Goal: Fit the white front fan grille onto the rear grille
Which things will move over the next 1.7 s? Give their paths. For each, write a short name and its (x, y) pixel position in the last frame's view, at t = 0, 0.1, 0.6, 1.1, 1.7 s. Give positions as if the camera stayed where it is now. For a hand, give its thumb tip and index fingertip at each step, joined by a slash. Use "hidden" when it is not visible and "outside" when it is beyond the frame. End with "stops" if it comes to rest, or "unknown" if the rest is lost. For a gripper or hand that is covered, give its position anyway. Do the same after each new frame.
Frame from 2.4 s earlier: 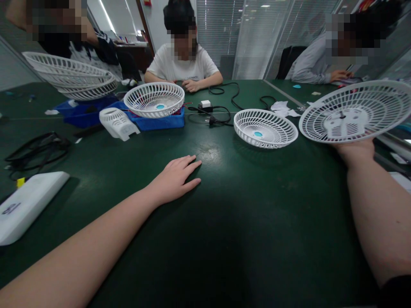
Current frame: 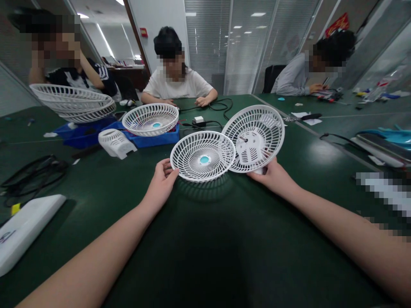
white front fan grille with blue center: (203, 157) (203, 157) (199, 164) (205, 186) (247, 256)
white rear fan grille with motor mount: (252, 139) (251, 139) (247, 149) (244, 149) (232, 161)
left hand: (178, 168)/(171, 160) (177, 166)/(168, 158) (169, 168)/(165, 158) (173, 165)/(177, 162) (201, 197)/(212, 197)
right hand: (248, 172)/(255, 151) (249, 173)/(253, 151) (257, 182)/(252, 156) (259, 181)/(251, 154) (254, 193)/(242, 166)

